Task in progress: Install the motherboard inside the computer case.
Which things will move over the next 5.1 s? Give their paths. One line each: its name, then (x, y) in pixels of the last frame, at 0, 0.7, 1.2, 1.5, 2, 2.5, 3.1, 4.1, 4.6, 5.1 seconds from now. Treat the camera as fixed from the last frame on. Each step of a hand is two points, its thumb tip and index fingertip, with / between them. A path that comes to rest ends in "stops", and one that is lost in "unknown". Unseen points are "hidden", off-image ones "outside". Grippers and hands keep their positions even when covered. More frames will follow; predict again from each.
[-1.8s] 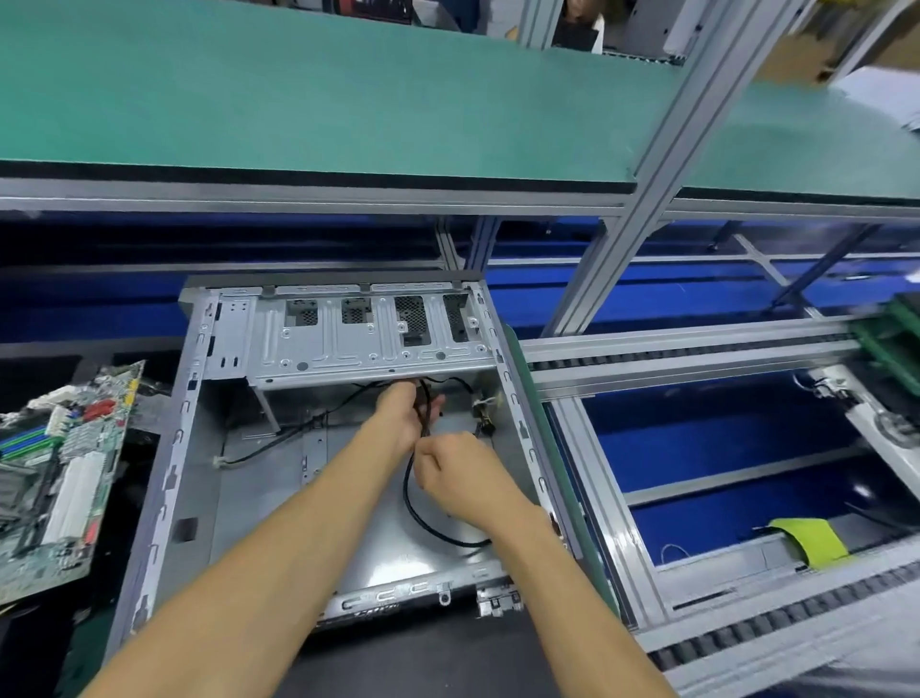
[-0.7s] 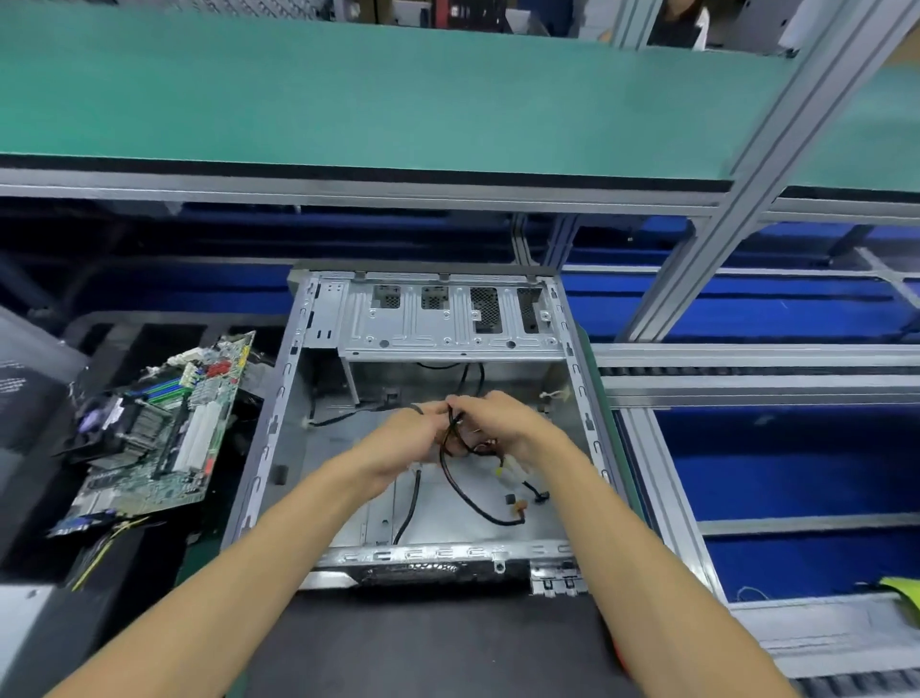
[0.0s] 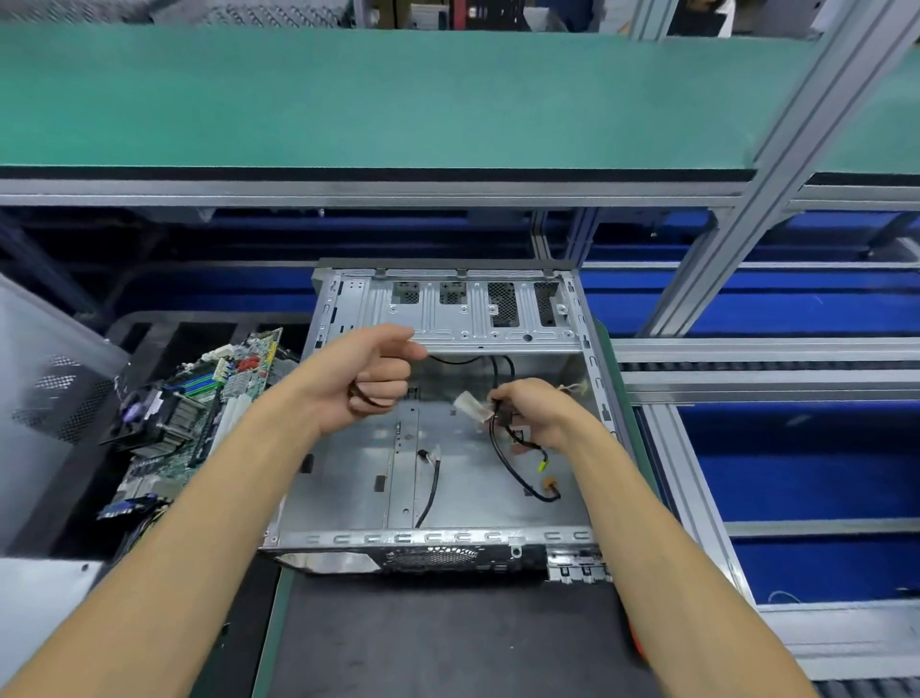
black cable bundle with colored connectors: (503, 429) (517, 433) (517, 425) (518, 406) (461, 424) (543, 386) (570, 371) (503, 393) (535, 390) (551, 385)
left hand: (417, 337)/(427, 363) (441, 421)/(445, 396) (483, 389)/(467, 397) (488, 378)/(498, 406) (477, 364)/(479, 380) (457, 395)/(434, 424) (437, 478)/(417, 469) (464, 340)/(474, 355) (490, 341)/(481, 381) (431, 325)/(452, 330)
right hand: (491, 397)/(488, 401) (491, 405)/(487, 412) (491, 390)/(483, 396) (503, 367)/(488, 391) (507, 363)/(485, 369) (501, 346)/(493, 353) (527, 336)/(517, 348) (471, 373)/(464, 364) (500, 360)/(496, 363) (529, 354)/(529, 352)

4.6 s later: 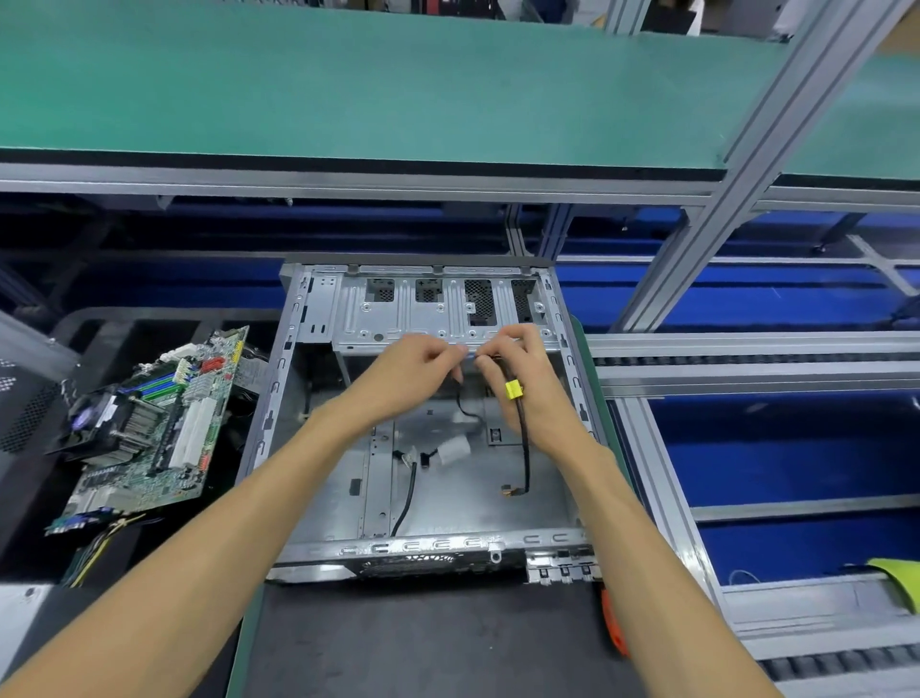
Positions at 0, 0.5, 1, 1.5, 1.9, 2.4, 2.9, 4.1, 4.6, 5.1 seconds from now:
black cable bundle with colored connectors: (515, 391) (531, 386) (521, 404) (499, 404) (519, 385) (516, 380) (516, 377) (485, 388) (499, 395) (509, 387)
left hand: (469, 342)/(459, 382) (408, 326)/(429, 331) (395, 278)/(409, 253) (465, 341)/(492, 325) (457, 346)/(468, 343) (496, 381)/(508, 378) (476, 391)/(485, 408) (495, 298)/(507, 327) (441, 301)/(452, 320) (469, 393)/(486, 391)
right hand: (479, 361)/(474, 364) (508, 354)/(507, 352) (496, 377)/(480, 367) (476, 385)/(463, 368) (491, 364)/(484, 352) (480, 354)/(476, 345) (480, 348)/(475, 341) (455, 366)/(465, 359) (482, 367)/(487, 381) (482, 362)/(484, 376)

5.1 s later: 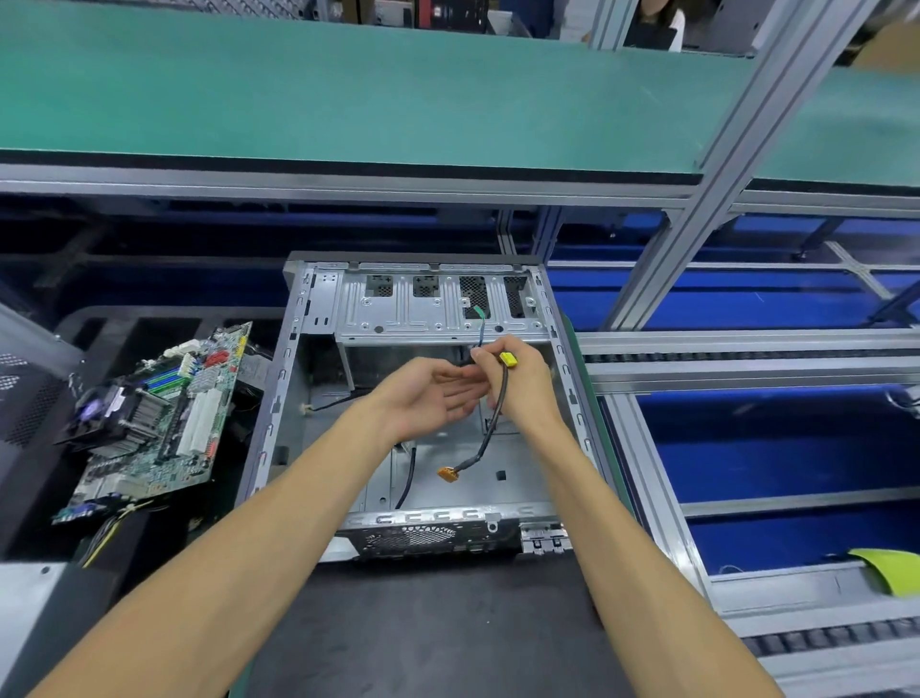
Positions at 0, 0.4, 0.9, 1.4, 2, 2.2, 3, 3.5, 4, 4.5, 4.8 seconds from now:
black cable bundle with colored connectors: (503, 371) (513, 356) (524, 346) (504, 302) (477, 302) (468, 308) (466, 310) (496, 292) stops
left hand: (465, 380)/(482, 378) (486, 384)/(487, 379) (485, 357)/(488, 375) (455, 283)/(453, 313) (447, 289)/(462, 287) (446, 292)/(454, 285) (436, 289)/(448, 289) (356, 291)/(379, 278) (129, 364)/(151, 355) (57, 409)/(68, 452) (93, 399)/(79, 425)
right hand: (478, 351)/(479, 363) (483, 338)/(480, 351) (491, 329)/(487, 340) (476, 307)/(477, 316) (472, 304)/(480, 324) (473, 310)/(476, 319) (475, 294)/(468, 294) (433, 282)/(420, 282) (189, 350)/(211, 323) (113, 398)/(211, 356) (181, 385)/(263, 366)

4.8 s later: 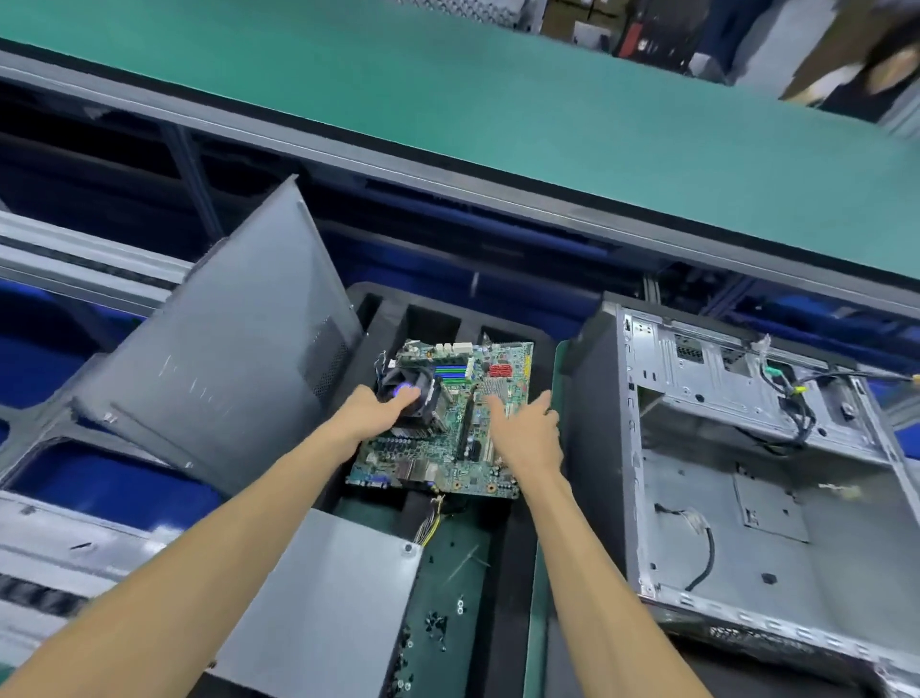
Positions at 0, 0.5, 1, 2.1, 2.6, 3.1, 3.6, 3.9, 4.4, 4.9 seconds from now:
green motherboard with CPU fan: (448, 417) (449, 418) (454, 414) (516, 347) (667, 414) (759, 477) (770, 504) (763, 487) (788, 516) (784, 549)
left hand: (419, 383)/(372, 395) (448, 395)/(386, 376) (446, 391)/(391, 367) (404, 306)/(400, 344) (554, 370)/(562, 391) (695, 420)/(703, 446) (699, 442)/(719, 472) (691, 441)/(696, 447) (720, 479)/(715, 489) (702, 522)/(721, 533)
right hand: (493, 393)/(552, 391) (513, 385)/(517, 413) (531, 390)/(509, 420) (639, 348)/(599, 378) (852, 414)/(784, 419) outside/(901, 467) outside/(882, 493) outside/(894, 484) outside outside/(907, 510)

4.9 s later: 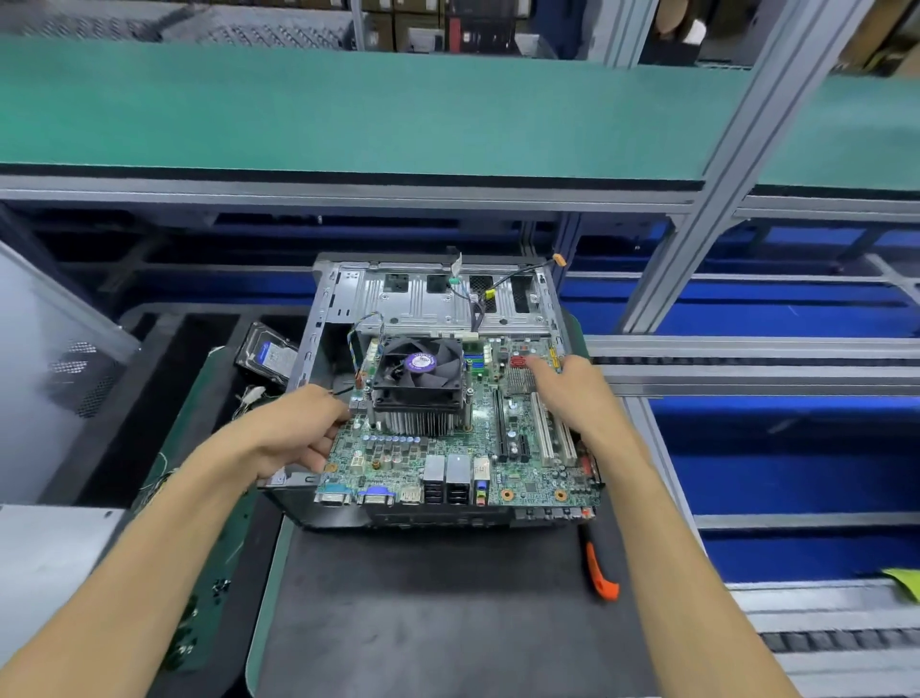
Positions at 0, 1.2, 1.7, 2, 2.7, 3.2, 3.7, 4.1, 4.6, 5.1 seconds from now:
left hand: (341, 415)/(330, 416) (347, 408)/(351, 424) (354, 411)/(355, 424) (359, 417)/(367, 434) (375, 417)/(371, 424) (375, 417)/(376, 427) (380, 419)/(379, 426) (383, 413)/(382, 416) (358, 481)/(349, 491) (405, 488)/(427, 467)
right hand: (530, 350)/(557, 365) (503, 383)/(507, 385) (504, 390)/(509, 390) (517, 394)/(515, 396) (509, 385)/(549, 365) (494, 399)/(507, 409) (442, 460)/(470, 451) (441, 474)/(443, 439) (446, 464)/(447, 438) (455, 451)/(457, 427)

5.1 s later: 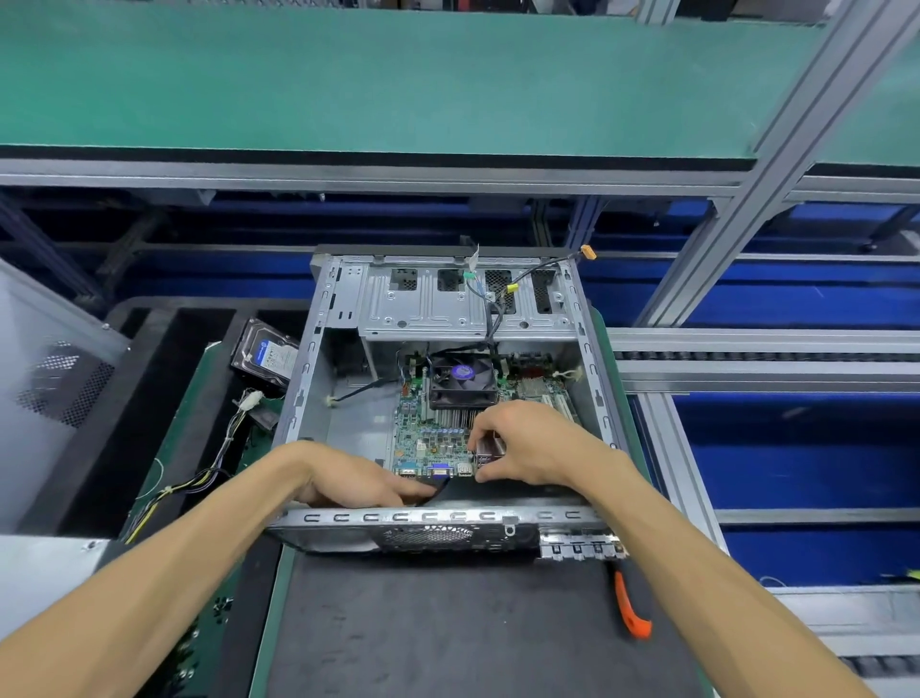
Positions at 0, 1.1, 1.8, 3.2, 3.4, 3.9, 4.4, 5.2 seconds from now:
short black cable with white tag: (441, 485) (397, 469) (390, 482) (404, 464) (399, 462) (404, 462) (409, 462) (391, 482)
left hand: (417, 517)/(440, 488) (416, 435)/(419, 447) (405, 415)/(412, 425) (432, 409)/(438, 405) (428, 405)/(431, 395) (427, 405)/(429, 393) (434, 409)/(439, 395) (431, 449)/(426, 448)
right hand: (471, 473)/(473, 444) (471, 491)/(477, 473) (454, 439)/(476, 369) (450, 413)/(456, 379) (436, 388)/(446, 411) (438, 402)/(432, 408) (440, 402)/(436, 413) (466, 397)/(471, 381)

